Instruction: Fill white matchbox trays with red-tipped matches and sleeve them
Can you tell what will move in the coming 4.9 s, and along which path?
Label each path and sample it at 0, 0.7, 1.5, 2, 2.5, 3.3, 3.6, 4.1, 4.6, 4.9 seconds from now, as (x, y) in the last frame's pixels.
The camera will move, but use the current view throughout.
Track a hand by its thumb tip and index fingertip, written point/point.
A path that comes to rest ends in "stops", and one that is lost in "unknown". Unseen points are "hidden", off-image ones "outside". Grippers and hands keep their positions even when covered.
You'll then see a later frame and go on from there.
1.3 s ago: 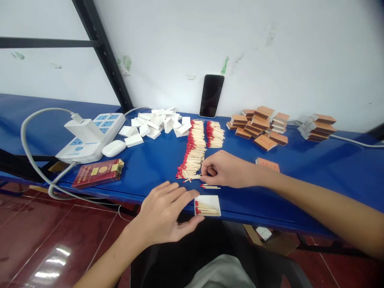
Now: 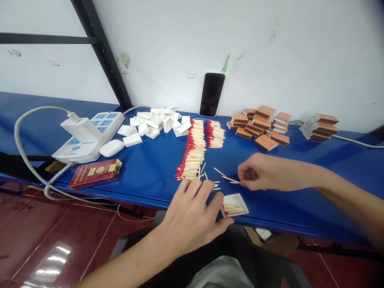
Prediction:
white matchbox tray: (235, 206) (240, 198) (240, 198) (242, 195) (245, 184) (240, 183) (250, 173) (231, 187) (229, 187) (234, 200)
left hand: (232, 217)/(221, 197) (205, 192)/(193, 175) (213, 186)/(213, 185) (226, 155)/(225, 154) (217, 194)/(210, 187) (231, 159)/(226, 160) (235, 179)/(237, 170) (223, 198)/(222, 187) (223, 203)/(220, 184) (224, 211)/(226, 195)
right hand: (245, 185)/(252, 188) (222, 173)/(218, 167) (232, 172)/(220, 166) (246, 215)/(238, 190) (252, 163)/(242, 158) (240, 193)/(238, 182) (241, 166)/(235, 167) (230, 166)/(231, 171) (230, 165)/(231, 167) (230, 163)/(226, 165)

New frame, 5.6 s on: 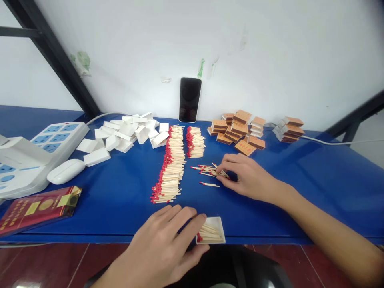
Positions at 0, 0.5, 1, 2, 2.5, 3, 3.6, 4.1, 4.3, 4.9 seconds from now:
white matchbox tray: (211, 230) (211, 232) (213, 232) (212, 231) (212, 231) (211, 231) (210, 233) (209, 232) (210, 232) (204, 218)
left hand: (205, 240)/(206, 220) (205, 242)/(207, 222) (207, 243)/(206, 222) (207, 243)/(207, 222) (207, 241)/(206, 221) (206, 243)/(207, 221) (206, 244)/(206, 223) (206, 244)/(206, 221) (207, 243)/(206, 222) (201, 230)/(200, 209)
right hand: (219, 176)/(218, 177) (209, 174)/(212, 177) (212, 181)/(214, 186) (216, 174)/(214, 175) (211, 174)/(211, 177) (215, 178)/(220, 181) (207, 171)/(209, 172) (210, 177)/(212, 180) (212, 190)/(211, 189) (210, 191)/(215, 190)

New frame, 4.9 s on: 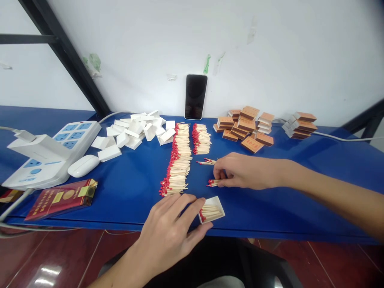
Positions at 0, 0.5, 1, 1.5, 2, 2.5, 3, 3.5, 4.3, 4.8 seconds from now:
bunch of red-tipped matches: (216, 183) (218, 182) (210, 208) hidden hidden hidden hidden hidden hidden hidden
left hand: (208, 221)/(206, 202) (206, 217)/(203, 200) (207, 220)/(205, 205) (208, 219)/(207, 207) (208, 219)/(207, 208) (208, 219)/(207, 208) (210, 224)/(208, 213) stops
right hand: (216, 185)/(221, 185) (223, 188)/(226, 189) (212, 212)/(213, 217) (233, 169)/(233, 168) (241, 164)/(229, 162) (233, 176)/(230, 181) (223, 176)/(222, 176) (225, 173)/(225, 175) (231, 176)/(235, 178) (222, 177)/(223, 179)

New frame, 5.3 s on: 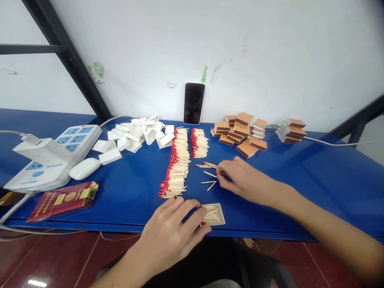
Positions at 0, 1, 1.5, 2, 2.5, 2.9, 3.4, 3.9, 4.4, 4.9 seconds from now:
bunch of red-tipped matches: (209, 184) (209, 184) (209, 184) (209, 192) stops
right hand: (217, 177)/(222, 182) (213, 188)/(215, 186) (223, 177)/(226, 180) (212, 195)/(216, 193) (204, 166)/(206, 167) (206, 182)/(209, 183) (222, 186)/(223, 187) (212, 174)/(216, 177) (214, 167)/(216, 169) (209, 170)/(212, 173)

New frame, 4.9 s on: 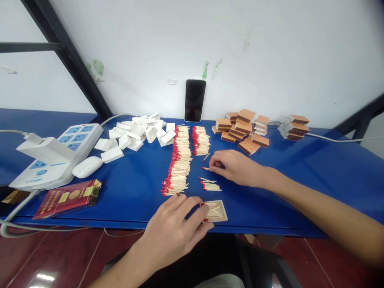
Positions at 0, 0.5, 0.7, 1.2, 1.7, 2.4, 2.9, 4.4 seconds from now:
white matchbox tray: (215, 211) (211, 212) (210, 209) (209, 206) (207, 207) (208, 206) (210, 211) (209, 206)
bunch of red-tipped matches: (210, 185) (207, 187) (208, 187) (208, 189) (206, 202) (207, 201) hidden hidden
left hand: (210, 221)/(210, 210) (205, 220)/(195, 221) (204, 217)/(194, 217) (204, 214)/(202, 200) (204, 214)/(204, 197) (205, 215)/(207, 206) (203, 220)/(197, 217) (202, 208)/(200, 207)
right hand: (211, 168)/(213, 171) (209, 188)/(214, 189) (210, 188)/(214, 189) (217, 186)/(215, 189) (214, 199)/(212, 202) (213, 209)/(208, 211) (213, 192)/(215, 195) (219, 205)/(216, 208)

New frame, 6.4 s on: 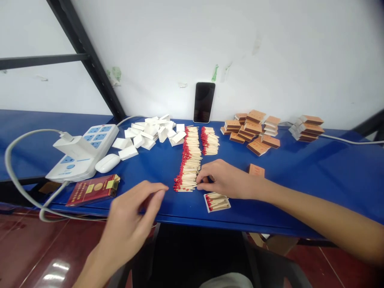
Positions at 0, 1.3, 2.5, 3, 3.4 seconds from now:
few red-tipped matches: (185, 189) (185, 200) (222, 197) (219, 201) hidden
left hand: (163, 195)/(166, 191) (176, 198)/(179, 200) (216, 201)/(217, 200) (214, 209)/(215, 202) (214, 210)/(222, 196)
right hand: (199, 187)/(200, 190) (228, 202)/(231, 199) (239, 213)/(226, 194) (229, 203)/(224, 208) (230, 204)/(228, 207)

